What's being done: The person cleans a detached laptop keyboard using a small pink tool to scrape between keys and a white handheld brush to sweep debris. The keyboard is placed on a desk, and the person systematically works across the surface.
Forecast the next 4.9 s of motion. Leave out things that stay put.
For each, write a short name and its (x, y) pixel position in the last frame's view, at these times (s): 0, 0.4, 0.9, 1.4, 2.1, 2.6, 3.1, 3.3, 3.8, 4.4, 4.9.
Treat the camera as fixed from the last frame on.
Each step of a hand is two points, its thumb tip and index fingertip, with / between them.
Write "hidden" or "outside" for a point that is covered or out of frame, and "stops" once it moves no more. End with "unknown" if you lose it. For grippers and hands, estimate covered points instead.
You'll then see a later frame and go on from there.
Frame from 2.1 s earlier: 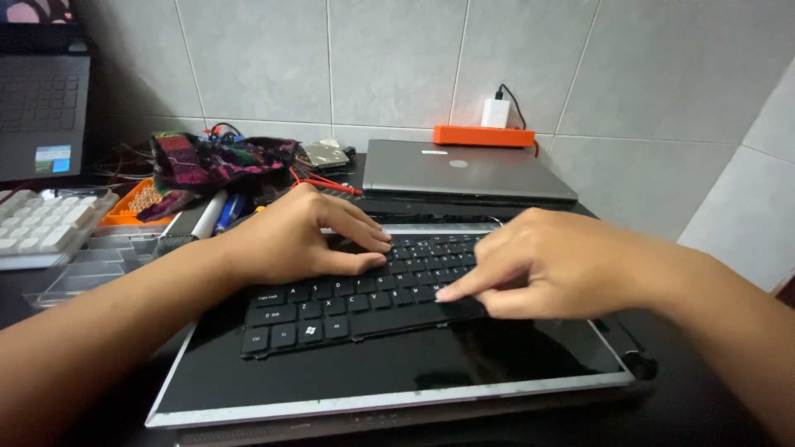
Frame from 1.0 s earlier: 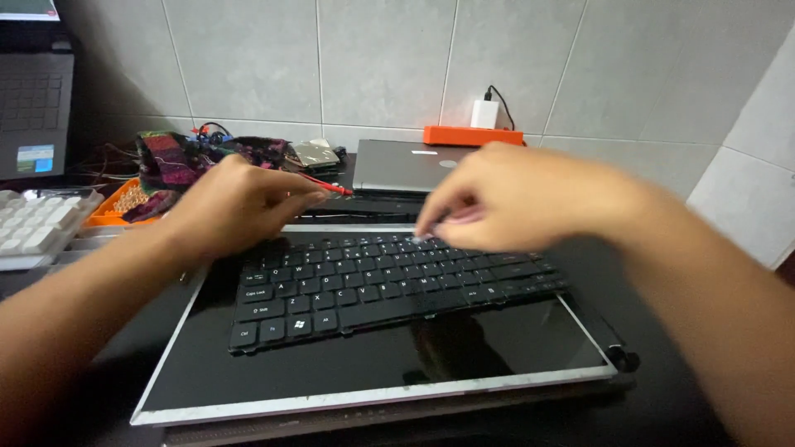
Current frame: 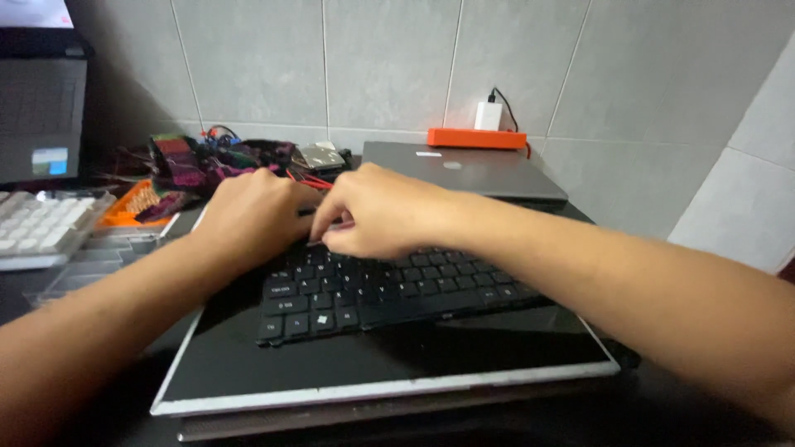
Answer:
black detached laptop keyboard: (412, 278) (414, 292) (412, 300) (309, 305) (323, 299) (354, 300) (376, 282) (356, 281) (367, 292) (377, 280) (395, 292)
small pink scraping tool: (325, 236) hidden hidden hidden (337, 294) (358, 311) (378, 328) (377, 289) hidden hidden (358, 252)
left hand: (324, 221)/(313, 217) (313, 222)/(304, 227) (325, 226)/(310, 236) (330, 220)/(330, 228) (328, 220)/(332, 228) (335, 225)/(332, 220) (328, 221)/(328, 230) (328, 221)/(329, 231) (328, 224)/(329, 217) (325, 219)/(319, 232) (323, 222)/(324, 230)
right hand: (326, 236)/(310, 239) (317, 261)/(311, 260) (313, 266)/(312, 267) (354, 293)/(370, 313) (343, 290)/(323, 309) (339, 265)/(326, 267) (390, 326)/(360, 339) (384, 286)/(363, 305) (357, 263)/(346, 266) (403, 318)/(408, 342) (361, 255)/(347, 258)

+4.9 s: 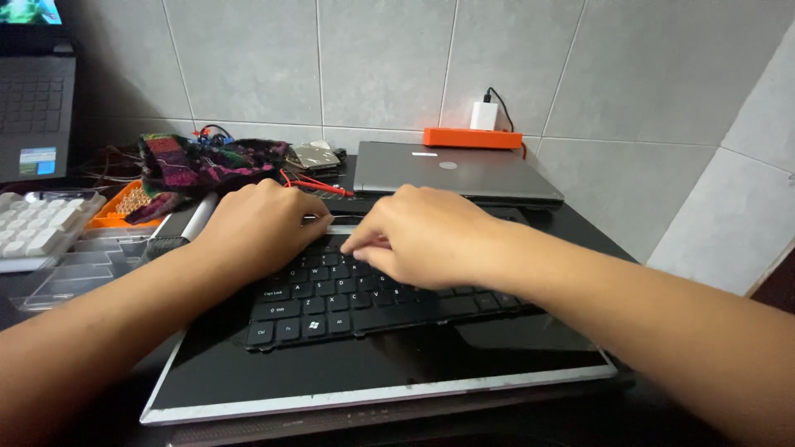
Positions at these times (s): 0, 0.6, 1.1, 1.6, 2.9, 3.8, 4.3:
small pink scraping tool: (358, 251) (418, 293) (390, 249) (419, 293) (394, 251) (501, 282) (549, 279)
left hand: (322, 221)/(323, 229) (324, 222)/(321, 217) (325, 223)/(322, 222) (311, 211)/(298, 231) (348, 234)/(347, 226) (355, 239)/(342, 245) (360, 239)/(343, 245)
right hand: (361, 254)/(347, 257) (412, 296)/(400, 304) (390, 253)/(376, 253) (430, 295)/(403, 301) (397, 251)/(378, 254) (498, 286)/(475, 304) (559, 280)/(540, 290)

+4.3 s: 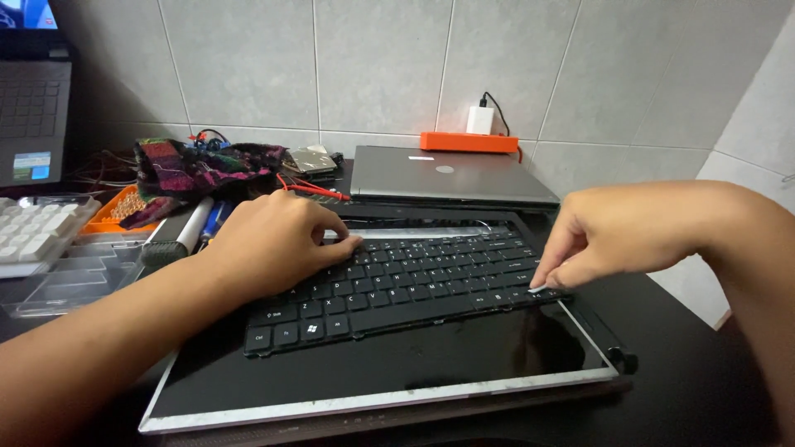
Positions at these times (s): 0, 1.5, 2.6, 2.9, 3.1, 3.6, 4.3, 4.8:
black detached laptop keyboard: (405, 286) (343, 291) (404, 285) (403, 285) (402, 279) stops
small pink scraping tool: (547, 283) (357, 309) (575, 292) (528, 239) (459, 294) (428, 274) (422, 270) (439, 271)
left hand: (357, 244)/(340, 249) (360, 240)/(341, 252) (360, 244)/(344, 248) (358, 240)/(341, 251) (355, 229)/(367, 224) (356, 285)/(403, 245) (349, 275)/(354, 285) (336, 259)/(313, 276)
right hand: (556, 284)/(537, 294) (357, 315)/(325, 326) (566, 306)/(542, 329) (510, 257)/(482, 255) (445, 310)/(424, 300) (448, 285)/(424, 278) (440, 272)/(429, 294) (442, 270)/(430, 285)

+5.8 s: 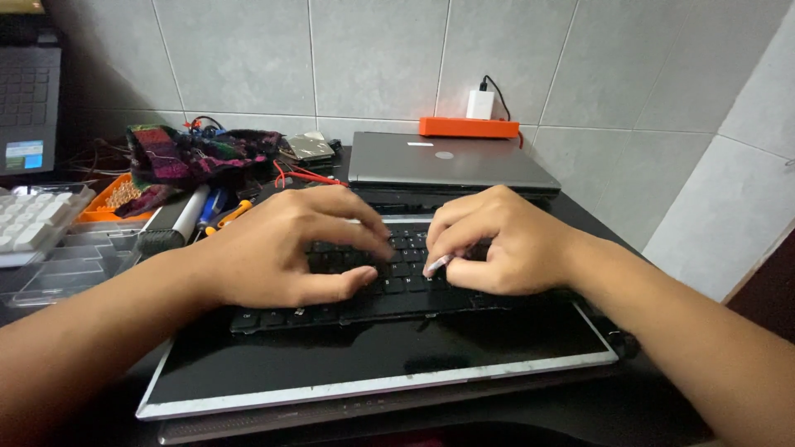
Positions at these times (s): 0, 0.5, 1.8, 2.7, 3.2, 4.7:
small pink scraping tool: (441, 262) (433, 202) (424, 188) (223, 227) hidden (164, 221)
white handheld cleaning brush: (180, 215) (180, 215) (136, 154) (150, 118) (297, 107) (361, 179)
left hand: (373, 279)/(392, 264) (371, 280)/(400, 251) (96, 146)/(141, 148) (138, 110)/(180, 109) (288, 141)/(329, 100) (297, 231)/(307, 221)
right hand: (445, 263)/(431, 278) (452, 200)/(419, 206) (432, 200)/(411, 174) (234, 203)/(199, 199) (329, 117)/(312, 113) (347, 198)/(359, 177)

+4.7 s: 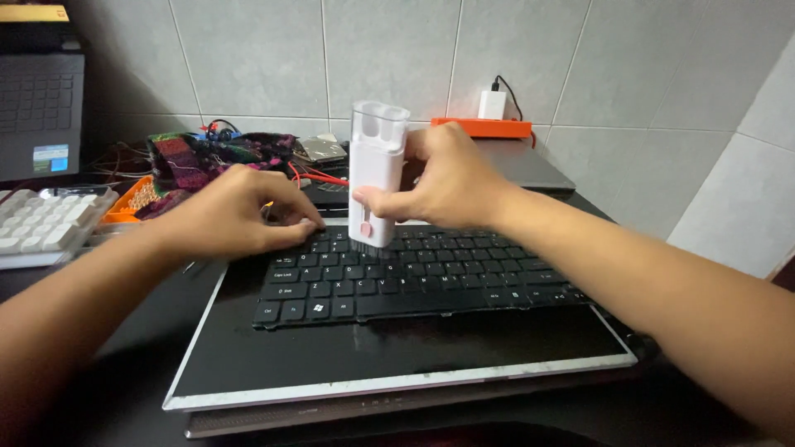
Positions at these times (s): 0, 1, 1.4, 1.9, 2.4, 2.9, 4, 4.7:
white handheld cleaning brush: (375, 180) (410, 188) (399, 193) (434, 200) (439, 210) (462, 198) (491, 201) (500, 219)
left hand: (310, 232)/(320, 222) (334, 235)/(345, 233) (334, 237)/(342, 240) (335, 237)/(342, 239) (335, 235)/(344, 235) (335, 238)/(341, 238) (334, 238)/(340, 239) (339, 242)/(346, 241)
right hand: (360, 199)/(371, 177) (406, 204)/(409, 193) (393, 211)/(397, 192) (427, 215)/(418, 191) (429, 263)/(403, 208) (438, 241)/(425, 203) (468, 260)/(454, 231) (494, 279)/(468, 261)

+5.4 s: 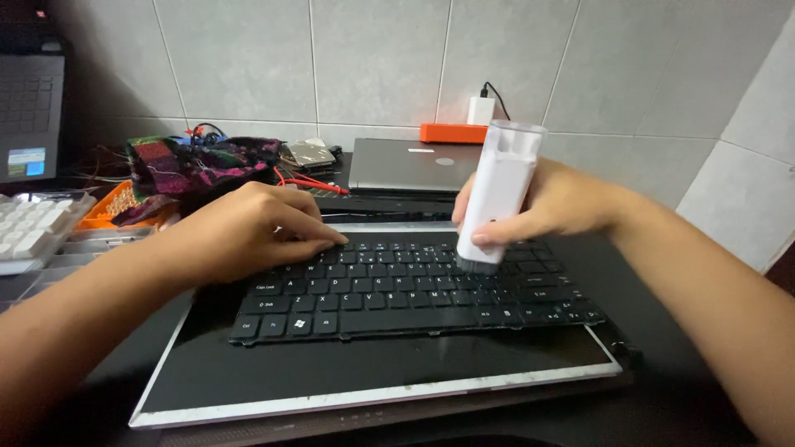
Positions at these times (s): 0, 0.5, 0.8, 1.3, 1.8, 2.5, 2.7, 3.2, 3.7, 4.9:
black detached laptop keyboard: (410, 286) (413, 287) (412, 285) (412, 281) (411, 282) (416, 287) (410, 274) (404, 270) stops
white handheld cleaning brush: (499, 199) (496, 202) (504, 198) (532, 217) (531, 224) (548, 213) (554, 220) (544, 204) (529, 194) (462, 211)
left hand: (324, 249)/(344, 244) (367, 285)/(399, 247) (366, 310)/(397, 263) (366, 305)/(396, 259) (364, 308)/(395, 260) (360, 307)/(393, 260) (358, 296)/(387, 250) (356, 291)/(382, 245) (359, 288)/(383, 244) (368, 291)/(383, 246)
right hand: (478, 242)/(460, 222) (475, 249)/(458, 231) (476, 244)/(469, 227) (524, 266)/(495, 253) (531, 276)/(495, 259) (537, 259)/(518, 243) (548, 268)/(522, 252) (532, 241)/(511, 228) (509, 233)/(496, 217) (444, 264)/(420, 220)

